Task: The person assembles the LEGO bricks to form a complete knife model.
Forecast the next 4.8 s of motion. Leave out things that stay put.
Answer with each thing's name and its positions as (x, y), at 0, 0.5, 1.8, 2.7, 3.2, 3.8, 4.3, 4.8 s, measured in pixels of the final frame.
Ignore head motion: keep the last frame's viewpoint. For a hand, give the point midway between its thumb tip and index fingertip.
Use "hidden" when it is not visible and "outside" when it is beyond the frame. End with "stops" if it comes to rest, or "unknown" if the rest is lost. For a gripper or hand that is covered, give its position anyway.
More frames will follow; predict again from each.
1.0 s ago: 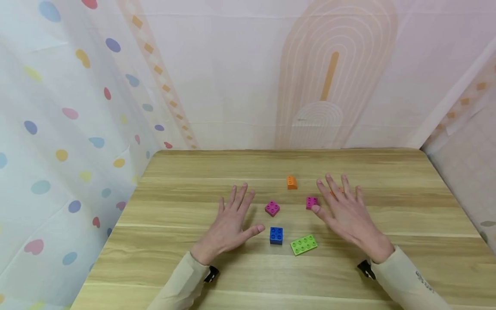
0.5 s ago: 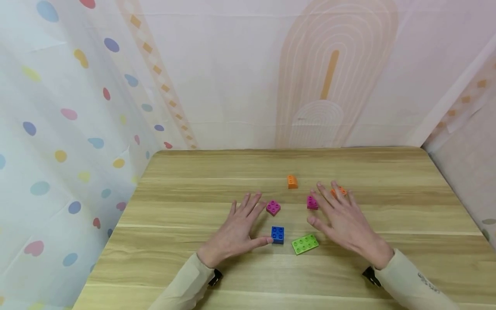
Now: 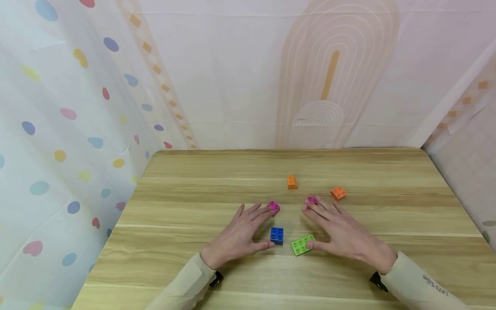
lime green rectangular plate: (304, 245) (304, 245) (305, 226) (289, 228) (283, 232) stops
left hand: (263, 226) (265, 233) (267, 235) (262, 233) stops
right hand: (292, 225) (288, 244) (292, 228) (276, 229) (270, 233) (269, 234) stops

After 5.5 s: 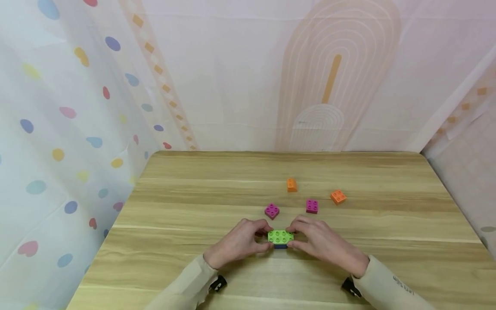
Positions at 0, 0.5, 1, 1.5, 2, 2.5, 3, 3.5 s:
right hand: (275, 238) (276, 237) (276, 236) (280, 227) (298, 208) (314, 197) (319, 194) (302, 204)

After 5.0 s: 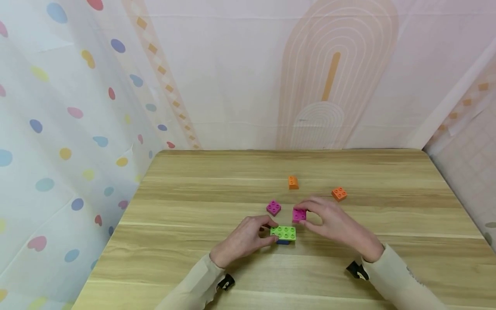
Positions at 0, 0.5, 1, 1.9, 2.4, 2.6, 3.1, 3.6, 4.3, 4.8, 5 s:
magenta square brick: (299, 215) (291, 225) (285, 230) stops
right hand: (285, 215) (277, 224) (272, 230) (270, 233) (269, 232) (270, 230) (272, 231) (271, 232) (276, 210) (265, 205) (263, 205)

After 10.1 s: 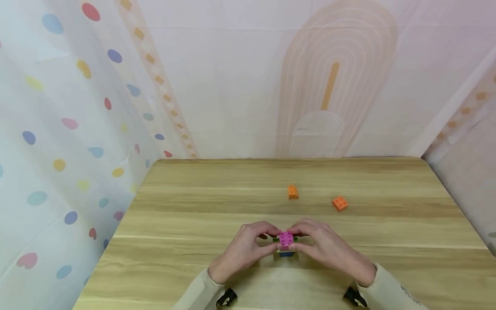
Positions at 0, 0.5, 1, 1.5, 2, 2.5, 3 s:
right hand: (275, 239) (285, 229) (309, 210) (324, 198) stops

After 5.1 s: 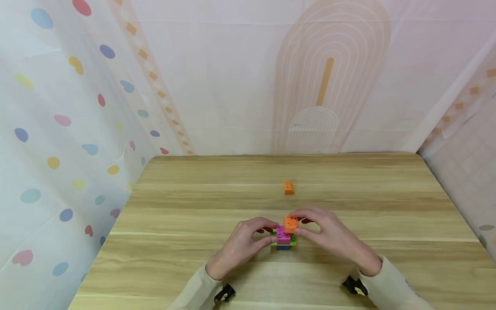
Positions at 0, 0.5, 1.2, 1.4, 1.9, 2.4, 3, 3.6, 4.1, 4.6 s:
right hand: (279, 222) (273, 227) (272, 231) (272, 231) (273, 231) (274, 231) (272, 233) (273, 228) (281, 203) (278, 187)

